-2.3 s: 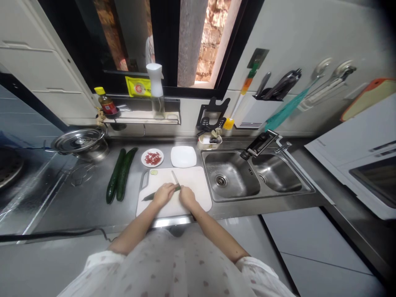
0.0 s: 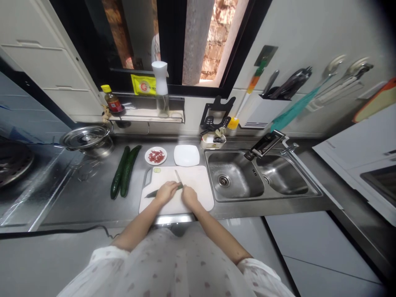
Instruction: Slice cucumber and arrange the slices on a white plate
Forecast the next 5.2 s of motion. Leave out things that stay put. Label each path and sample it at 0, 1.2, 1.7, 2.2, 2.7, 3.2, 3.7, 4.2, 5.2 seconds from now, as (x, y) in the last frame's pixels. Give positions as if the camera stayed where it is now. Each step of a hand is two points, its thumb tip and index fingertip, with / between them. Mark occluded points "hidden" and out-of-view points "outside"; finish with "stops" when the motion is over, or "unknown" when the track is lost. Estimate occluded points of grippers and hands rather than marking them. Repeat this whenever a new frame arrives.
kitchen knife with black handle: (181, 183) (190, 189) (188, 190) (184, 194) (187, 188) (193, 182) (184, 183) (183, 184) (184, 188)
small cucumber scrap: hidden hidden hidden (173, 185) (153, 171) (137, 159) stops
left hand: (177, 188)/(181, 184) (176, 185)/(177, 180) (169, 178)/(170, 175) (176, 188)/(174, 187) (137, 162)/(138, 160) (162, 171)/(163, 170) (178, 187)/(180, 185) stops
right hand: (186, 190)/(184, 188) (198, 198)/(194, 193) (199, 196)/(192, 186) (194, 197)/(187, 189) (198, 194)/(192, 186) (196, 189)/(194, 191) (188, 190)/(186, 192) (187, 191)/(185, 191) (190, 197)/(188, 197)

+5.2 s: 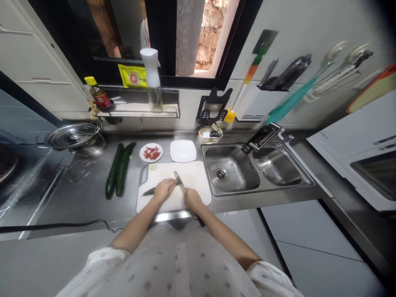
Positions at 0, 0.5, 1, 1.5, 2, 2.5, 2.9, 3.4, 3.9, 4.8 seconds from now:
right hand: (187, 193)/(185, 193) (184, 189)/(182, 187) (186, 193)/(183, 192) (183, 186)/(181, 185) (186, 193)/(183, 192) (182, 186)/(180, 185) (183, 187)/(181, 186) (185, 191)/(182, 190) (183, 188)/(181, 186) (186, 194)/(184, 193)

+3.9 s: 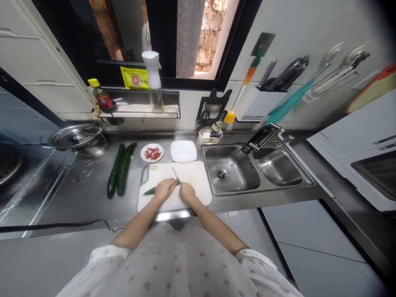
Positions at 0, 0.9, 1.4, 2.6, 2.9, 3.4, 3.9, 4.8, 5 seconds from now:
kitchen knife with black handle: (178, 180) (181, 185) (177, 178) (177, 178) (179, 182) (184, 191) (187, 187) (185, 190) (185, 191)
right hand: (183, 187)/(181, 186) (187, 193)/(184, 193) (182, 185)/(180, 184) (182, 185)/(180, 184) (185, 190)/(183, 189) (190, 200)/(187, 199) (193, 197)/(191, 196) (191, 192)/(186, 186) (192, 193)/(187, 187)

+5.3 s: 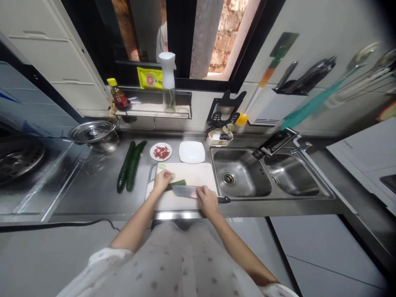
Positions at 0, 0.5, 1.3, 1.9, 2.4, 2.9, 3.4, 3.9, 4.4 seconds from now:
kitchen knife with black handle: (188, 192) (190, 191) (190, 189) (198, 177) (190, 179) (188, 180) (187, 181) (189, 185) (190, 190)
thin cucumber slice: (172, 176) (165, 167) stops
left hand: (172, 175)/(171, 175) (163, 168)/(163, 167) (163, 168)/(165, 167) (173, 176)/(174, 173) (181, 185)/(184, 182) stops
right hand: (201, 196)/(197, 189) (203, 197)/(198, 188) (202, 196)/(198, 188) (201, 186)/(198, 187) (193, 187)/(191, 188) (192, 188)/(191, 188) (192, 189)/(190, 188) (194, 194)/(191, 194) (196, 199)/(194, 199)

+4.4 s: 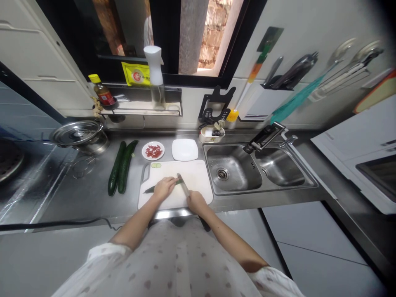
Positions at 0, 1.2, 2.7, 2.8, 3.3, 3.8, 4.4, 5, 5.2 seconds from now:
kitchen knife with black handle: (184, 187) (183, 186) (182, 184) (181, 182) (181, 184) (182, 185) (181, 184) (180, 182) (179, 179)
right hand: (190, 197)/(189, 197) (189, 195)/(188, 195) (187, 191)/(185, 190) (186, 190)/(184, 189) (187, 192)/(185, 191) (187, 193)/(185, 192) (187, 192)/(185, 191) (185, 190)/(183, 189) (184, 187)/(183, 186)

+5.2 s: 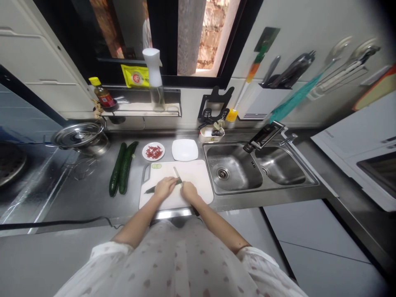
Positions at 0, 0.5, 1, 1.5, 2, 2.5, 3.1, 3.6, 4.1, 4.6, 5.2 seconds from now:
kitchen knife with black handle: (179, 179) (182, 184) (180, 180) (180, 181) (179, 179) (179, 178) (183, 186) (179, 177) (186, 180) (186, 184) (185, 186)
thin cucumber slice: hidden hidden hidden hidden hidden hidden hidden hidden hidden (177, 181) (162, 170)
left hand: (175, 183)/(179, 180) (175, 183)/(179, 180) (175, 183)/(179, 180) (176, 183)/(179, 180) (175, 183)/(179, 180) (175, 183)/(179, 180) (175, 183)/(179, 179) (176, 183)/(179, 179) (163, 176)/(165, 172) (178, 182)/(178, 179) (162, 169)/(161, 169)
right hand: (184, 187)/(183, 186) (187, 192)/(185, 191) (185, 188)/(183, 187) (185, 189)/(184, 188) (184, 187)/(183, 185) (183, 185)/(182, 184) (188, 194)/(186, 193) (184, 185)/(183, 183) (196, 185)/(192, 181) (195, 187)/(190, 178) (199, 187)/(194, 181)

